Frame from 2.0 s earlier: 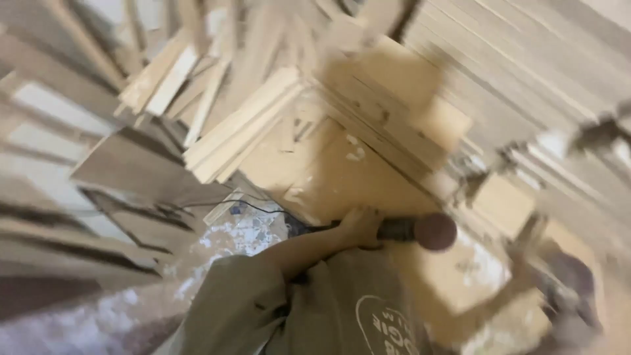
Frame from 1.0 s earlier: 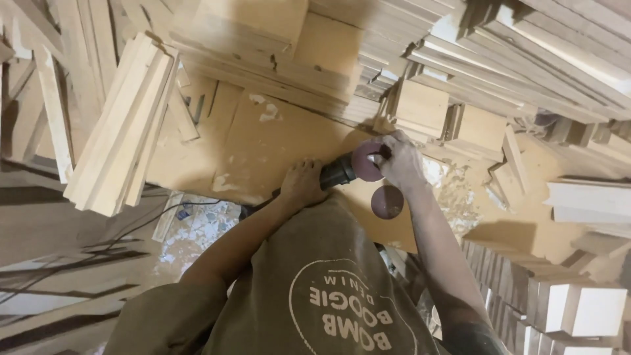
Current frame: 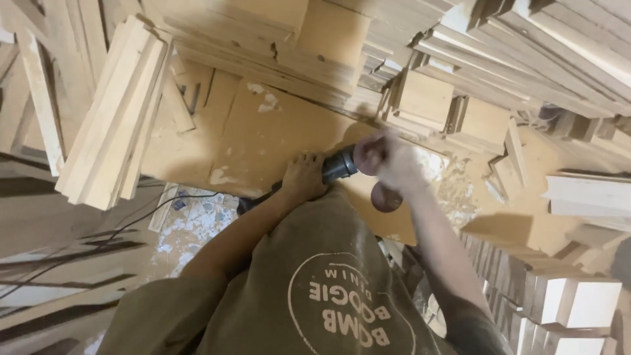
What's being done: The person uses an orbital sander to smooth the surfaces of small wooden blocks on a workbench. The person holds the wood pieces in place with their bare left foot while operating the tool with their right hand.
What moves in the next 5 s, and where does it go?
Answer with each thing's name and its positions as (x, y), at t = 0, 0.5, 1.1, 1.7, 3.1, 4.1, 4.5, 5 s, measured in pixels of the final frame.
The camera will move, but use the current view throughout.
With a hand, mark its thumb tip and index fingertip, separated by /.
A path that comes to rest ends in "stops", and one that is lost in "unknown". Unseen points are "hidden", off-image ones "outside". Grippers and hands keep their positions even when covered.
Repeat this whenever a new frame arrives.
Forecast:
maroon sanding disc: (371, 156) (373, 155) (416, 254) hidden hidden hidden hidden hidden
maroon sanding disc: (385, 197) (385, 197) (385, 197) (386, 196) (375, 159) stops
left hand: (336, 183)/(322, 160) (335, 184)/(321, 160) (331, 184)/(321, 162) (333, 184)/(322, 162) (330, 183)/(326, 160) (329, 182)/(324, 160) (331, 181)/(323, 161) (312, 191)/(312, 165)
right hand: (376, 150)/(381, 144) (387, 150)/(387, 144) (413, 239)/(409, 238) (387, 207)/(405, 199) (387, 153)/(397, 151) (390, 157)/(400, 159) (368, 135)/(380, 122) (403, 148)/(406, 141)

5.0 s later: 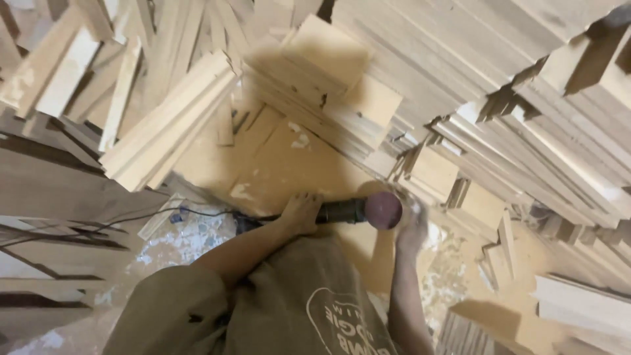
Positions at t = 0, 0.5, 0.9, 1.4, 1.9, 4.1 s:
black electric sander: (344, 211) (402, 249) (371, 299) (351, 336) (356, 339) hidden
maroon sanding disc: (383, 210) (448, 236) (420, 282) (394, 323) (401, 338) hidden
left hand: (317, 226)/(322, 203) (352, 263)/(366, 241) (297, 317)/(336, 284) (260, 341)/(316, 306) (258, 333)/(320, 302) (302, 58)/(269, 71)
right hand: (407, 205)/(410, 200) (396, 255)/(393, 237) (399, 329)/(393, 289) outside/(380, 336) outside unknown

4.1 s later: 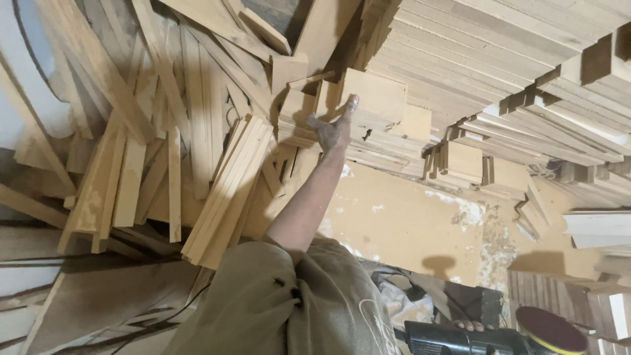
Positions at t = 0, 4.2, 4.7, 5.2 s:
bunch of small wooden boards: (373, 101) (362, 98) (349, 97) (404, 194)
left hand: (354, 100)/(313, 116) (334, 111)/(316, 106) (339, 95)/(295, 101) (401, 212)/(424, 186)

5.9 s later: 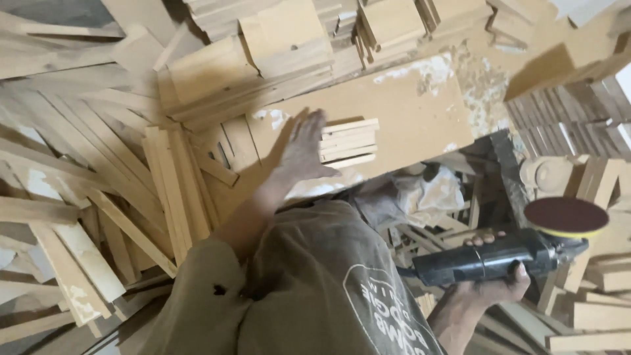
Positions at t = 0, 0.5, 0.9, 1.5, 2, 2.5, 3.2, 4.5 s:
black electric sander: (493, 258) (476, 259) (484, 266) (486, 236) (381, 180) (380, 170) (374, 167) (387, 189)
maroon sanding disc: (565, 215) (548, 214) (559, 219) (513, 167) hidden hidden hidden hidden
left hand: (342, 178)/(327, 117) (342, 171)/(311, 126) (351, 165)/(316, 128) (331, 175)/(314, 128) (324, 178)/(313, 132) (324, 178)/(314, 134) (323, 176)/(314, 134) (321, 173)/(314, 132)
right hand: (521, 267)/(502, 237) (504, 265)/(492, 236) (512, 272)/(499, 240) (480, 225)/(489, 206) (368, 203)/(388, 189) (368, 192)/(385, 177) (362, 188)/(380, 173) (372, 213)/(392, 200)

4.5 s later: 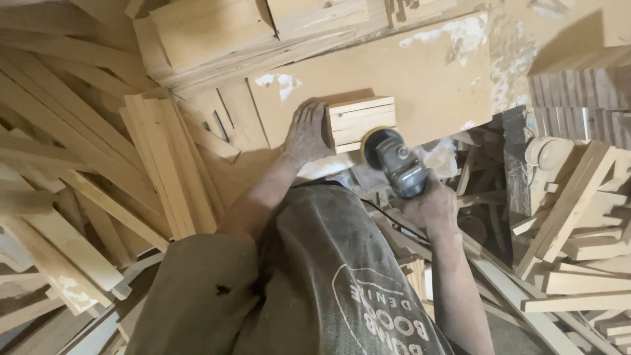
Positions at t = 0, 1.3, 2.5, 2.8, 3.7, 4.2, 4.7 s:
black electric sander: (406, 176) (428, 174) (450, 229) (456, 245) (433, 196) (433, 160) (433, 146)
maroon sanding disc: hidden hidden (475, 173) (487, 190) hidden hidden hidden
bunch of small wooden boards: (361, 123) (361, 123) (370, 120) (382, 121) (371, 124) (373, 123) (376, 125)
left hand: (332, 150)/(327, 103) (336, 151)/(326, 104) (376, 153)/(388, 89) (369, 157)/(367, 84) (359, 157)/(348, 100) (364, 160)/(353, 102) (358, 154)/(353, 101)
right hand: (390, 201)/(409, 186) (411, 194)/(430, 182) (457, 224)/(457, 212) (463, 243)/(466, 226) (415, 216)/(435, 203) (411, 193)/(430, 174) (410, 174)/(430, 156)

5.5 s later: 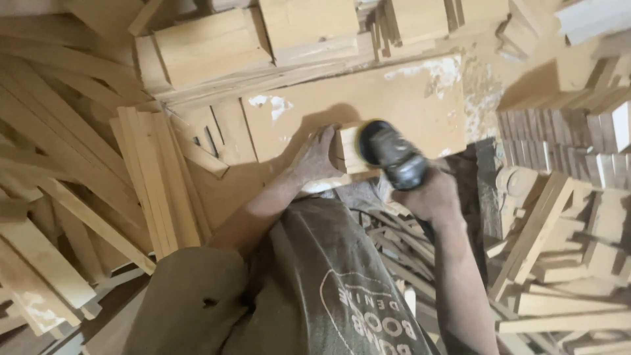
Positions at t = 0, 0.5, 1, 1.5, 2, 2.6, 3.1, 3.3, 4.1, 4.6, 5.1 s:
black electric sander: (404, 168) (388, 201) (400, 211) (390, 201) (391, 168) (422, 164) (427, 233) (420, 239) (407, 194) (368, 159) (358, 169)
left hand: (347, 177)/(342, 126) (348, 169)/(342, 125) (341, 175)/(340, 126) (342, 178)/(340, 127) (348, 175)/(341, 124) (347, 174)/(339, 125) (369, 187)/(364, 122) (364, 173)/(381, 114) (330, 178)/(313, 120) (326, 169)/(316, 126) (326, 171)/(319, 135)
right hand: (386, 198)/(409, 178) (382, 226)/(399, 209) (393, 232)/(409, 215) (383, 228)/(398, 215) (384, 196)/(400, 178) (403, 188)/(422, 173) (414, 220)/(423, 214) (413, 232)/(420, 228) (387, 214)/(405, 206) (360, 184)/(378, 166) (359, 192)/(378, 175)

